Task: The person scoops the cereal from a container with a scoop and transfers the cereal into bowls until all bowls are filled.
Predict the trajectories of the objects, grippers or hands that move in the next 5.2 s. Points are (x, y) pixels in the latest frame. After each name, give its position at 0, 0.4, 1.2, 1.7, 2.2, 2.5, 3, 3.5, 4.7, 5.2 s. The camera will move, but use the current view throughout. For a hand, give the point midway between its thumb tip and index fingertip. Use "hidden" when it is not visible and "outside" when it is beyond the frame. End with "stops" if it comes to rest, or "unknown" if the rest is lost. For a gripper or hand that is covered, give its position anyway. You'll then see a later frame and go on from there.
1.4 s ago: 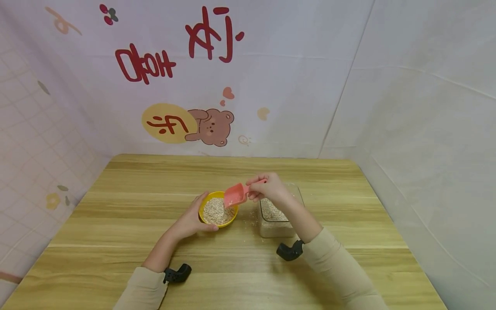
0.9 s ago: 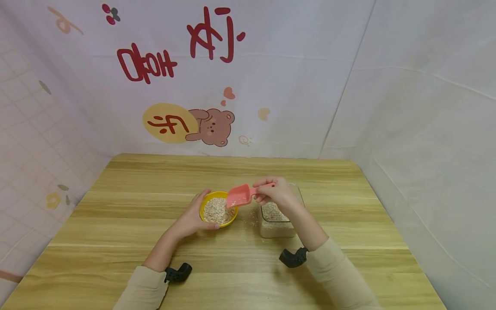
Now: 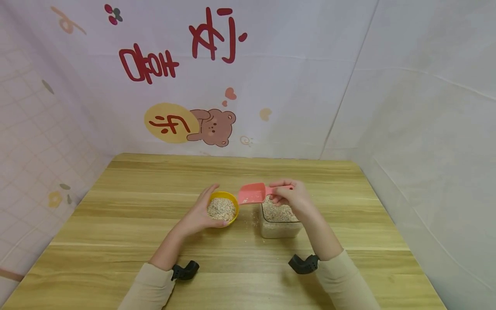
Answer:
pink plastic scoop: (257, 193) (270, 194) (290, 195) (294, 197) (295, 200) (296, 202) (294, 205) (288, 207) (276, 205) (279, 203)
left hand: (224, 204) (234, 203) (256, 205) unknown
right hand: (271, 189) (285, 191) (305, 193) (309, 194) (308, 197) (307, 198) (304, 202) (296, 205) (285, 200) (290, 198)

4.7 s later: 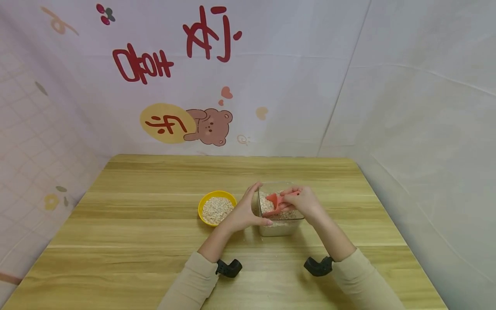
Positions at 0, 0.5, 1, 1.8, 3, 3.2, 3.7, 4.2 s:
pink plastic scoop: (274, 203) (276, 202) (280, 200) (286, 200) (272, 194) (267, 196) (258, 197) (250, 196)
left hand: (268, 202) (268, 202) (269, 202) (271, 205) (251, 202) unknown
right hand: (282, 198) (288, 197) (293, 196) (300, 197) (288, 193) (284, 194) (274, 195) (265, 193)

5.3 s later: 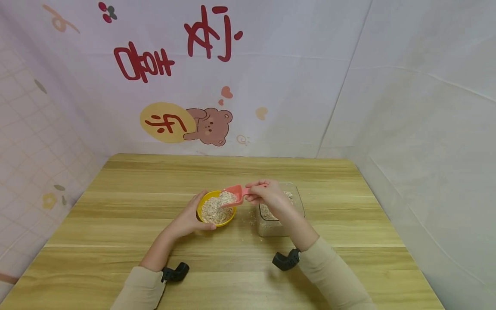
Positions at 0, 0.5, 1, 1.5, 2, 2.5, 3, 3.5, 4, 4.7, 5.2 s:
pink plastic scoop: (236, 195) (233, 195) (234, 194) (237, 192) (238, 193) (240, 194) (243, 194) (253, 190) (267, 189) (284, 191) (289, 193)
right hand: (247, 190) (243, 189) (242, 188) (244, 187) (247, 187) (252, 189) (257, 189) (268, 187) (283, 188) (299, 189) (304, 191)

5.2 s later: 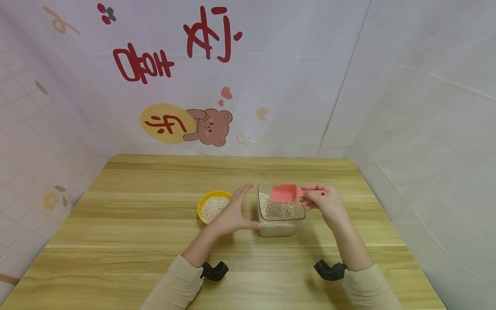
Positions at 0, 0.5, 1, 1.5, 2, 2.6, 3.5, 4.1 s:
pink plastic scoop: (288, 194) (290, 196) (290, 199) (284, 203) (279, 203) (273, 202) (271, 201) (276, 199)
right hand: (303, 192) (303, 194) (301, 197) (295, 200) (288, 200) (279, 195) (280, 194) (289, 194)

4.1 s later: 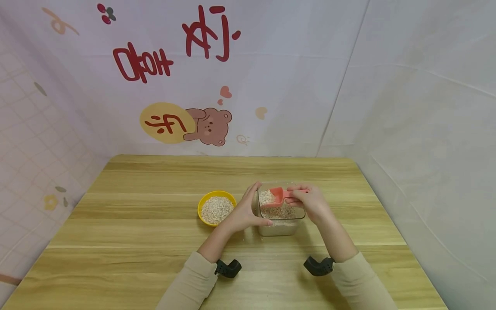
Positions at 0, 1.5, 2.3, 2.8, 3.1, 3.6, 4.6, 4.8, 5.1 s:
pink plastic scoop: (276, 196) (283, 196) (270, 188) (260, 192) (254, 192) (246, 192) (233, 195) stops
right hand: (289, 191) (299, 193) (287, 186) (275, 189) (269, 189) (260, 187) (246, 188) (243, 188) (239, 186)

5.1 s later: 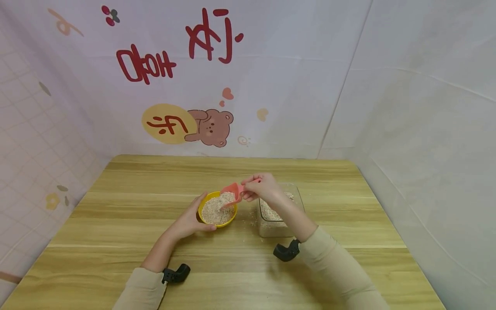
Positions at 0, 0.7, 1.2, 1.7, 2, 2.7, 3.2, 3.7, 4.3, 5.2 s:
pink plastic scoop: (233, 195) (235, 189) (238, 193) (239, 195) (241, 196) (255, 191) (266, 189) (279, 190) (290, 191) (296, 192)
right hand: (242, 187) (243, 184) (247, 187) (250, 191) (255, 192) (268, 188) (282, 188) (294, 189) (305, 190) (307, 190)

